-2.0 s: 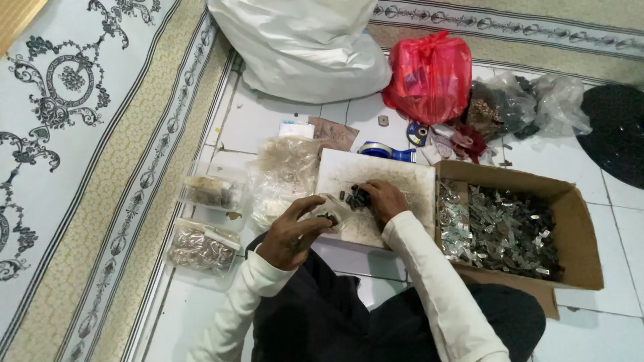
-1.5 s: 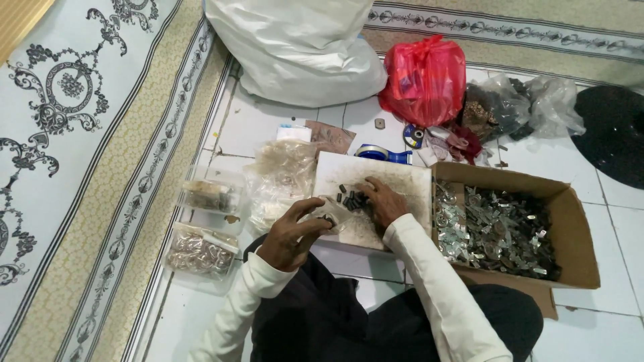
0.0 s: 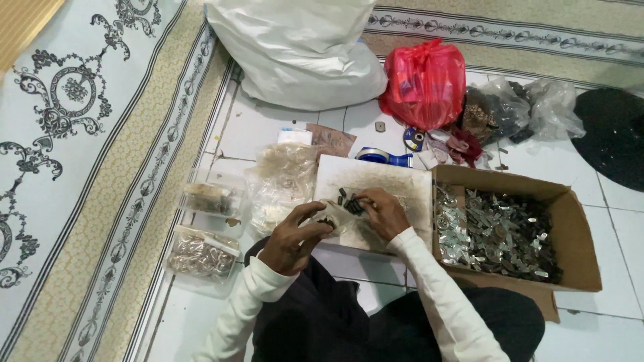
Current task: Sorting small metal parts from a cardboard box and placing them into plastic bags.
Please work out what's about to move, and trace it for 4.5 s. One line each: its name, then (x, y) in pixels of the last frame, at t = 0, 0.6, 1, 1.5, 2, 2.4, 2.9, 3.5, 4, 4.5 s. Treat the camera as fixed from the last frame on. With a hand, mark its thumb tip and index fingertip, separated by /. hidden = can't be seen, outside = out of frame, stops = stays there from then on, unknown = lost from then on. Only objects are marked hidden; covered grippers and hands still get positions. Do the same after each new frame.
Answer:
small dark metal part: hidden (362, 209) (382, 188) hidden hidden hidden hidden hidden hidden hidden
small dark metal part: hidden hidden hidden hidden hidden (354, 203) (376, 174) hidden hidden hidden
small dark metal part: hidden hidden hidden hidden hidden hidden hidden hidden (355, 209) (373, 189)
right hand: (361, 204)/(356, 197) (369, 210)/(363, 204) (383, 192)/(383, 182) (339, 216)/(328, 212) (383, 209)/(387, 203) (356, 209)/(350, 195) (373, 177)/(372, 171) (338, 210)/(328, 198) (357, 219)/(352, 203) (377, 193)/(373, 179)

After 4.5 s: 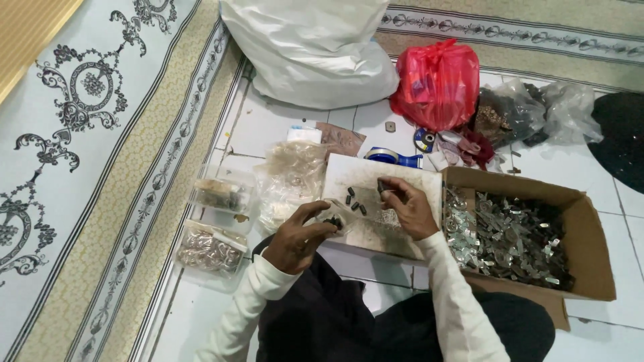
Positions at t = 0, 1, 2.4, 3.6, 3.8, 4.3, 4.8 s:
small dark metal part: (362, 209) (368, 209) (371, 188) hidden hidden hidden hidden
small dark metal part: (351, 192) (351, 192) (351, 192) hidden hidden (335, 222) hidden
right hand: (384, 191)/(381, 178) (364, 216)/(365, 204) (373, 199)/(372, 192) (350, 203)/(344, 198) (357, 204)/(353, 198) (338, 222)/(326, 214) (348, 237)/(342, 221)

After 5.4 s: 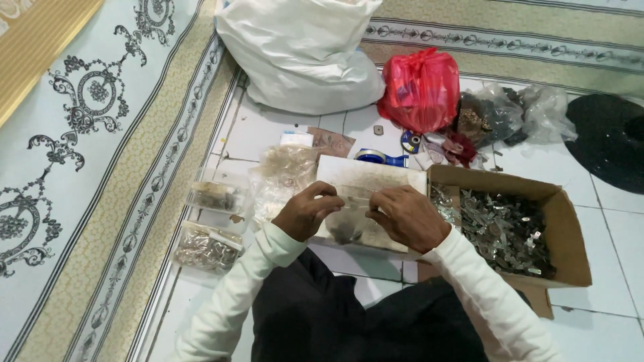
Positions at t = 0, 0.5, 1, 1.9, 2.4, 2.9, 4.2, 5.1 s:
small clear plastic bag: (347, 219) (375, 209) (384, 207) (391, 207) (389, 210) (373, 196) (364, 219) (364, 220)
left hand: (337, 205)/(343, 203) (358, 232)/(356, 222) (375, 228)/(361, 188) (374, 203)/(375, 202) (372, 208)/(375, 207) (365, 177)/(365, 174) (348, 243)/(357, 234) (335, 257)/(365, 205)
right hand: (369, 214)/(374, 209) (402, 200)/(406, 200) (413, 202)/(415, 199) (443, 202)/(442, 183) (430, 192)/(436, 177) (388, 183)/(387, 180) (384, 254)/(369, 241) (376, 256)/(365, 203)

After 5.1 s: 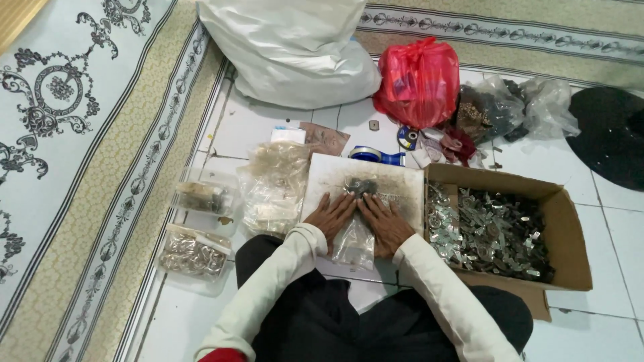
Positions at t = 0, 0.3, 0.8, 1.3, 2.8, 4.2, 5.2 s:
left hand: (326, 257)/(357, 203) (329, 249)/(358, 217) (338, 242)/(341, 234) (346, 234)/(336, 232) (338, 234)/(342, 228) (344, 238)/(339, 235) (341, 230)/(333, 230)
right hand: (368, 257)/(356, 202) (373, 242)/(355, 218) (371, 252)/(363, 241) (374, 234)/(379, 240) (369, 239)/(366, 228) (368, 242)/(370, 237) (368, 234)/(374, 233)

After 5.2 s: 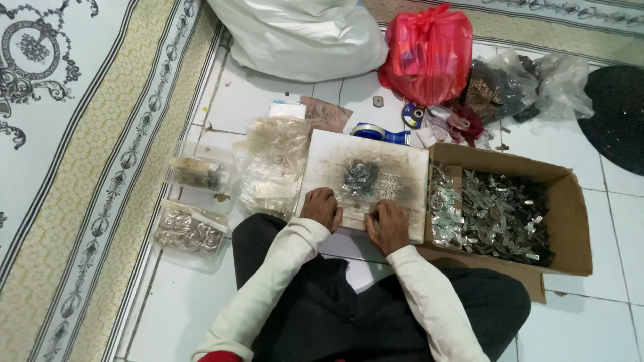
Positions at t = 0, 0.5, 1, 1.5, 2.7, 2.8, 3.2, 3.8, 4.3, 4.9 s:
left hand: (341, 209)/(333, 209) (340, 217)/(339, 214) (341, 212)/(341, 210) (342, 205)/(342, 200) (346, 202)/(343, 200) (346, 200)/(344, 196) (345, 197)/(341, 188) (367, 216)/(365, 198) (366, 220)/(365, 201) (365, 221)/(364, 203)
right hand: (368, 214)/(375, 214) (365, 224)/(366, 217) (366, 221)/(366, 216) (371, 208)/(369, 205) (367, 205)/(369, 206) (369, 201)/(370, 203) (370, 200)/(373, 195) (368, 199)/(374, 196) (366, 193)/(379, 187) (355, 196)/(380, 184)

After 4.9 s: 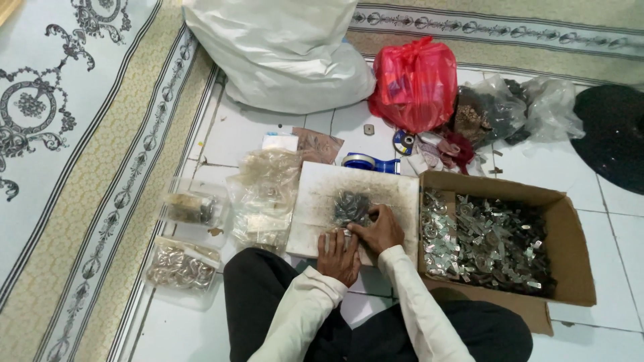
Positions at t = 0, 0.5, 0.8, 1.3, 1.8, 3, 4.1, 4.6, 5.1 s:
left hand: (358, 253)/(356, 234) (357, 252)/(357, 230) (358, 254)/(356, 230) (358, 255)/(356, 230) (358, 254)/(356, 229) (357, 254)/(355, 230) (357, 256)/(356, 236) (358, 256)/(351, 248) (358, 257)/(354, 239)
right hand: (347, 227)/(372, 214) (400, 164)/(397, 164) (394, 164)/(392, 164) (394, 165)/(398, 166) (402, 167)/(413, 171) (405, 169)/(405, 158) (361, 230)/(340, 196) (361, 227)/(337, 195) (357, 230)/(333, 195)

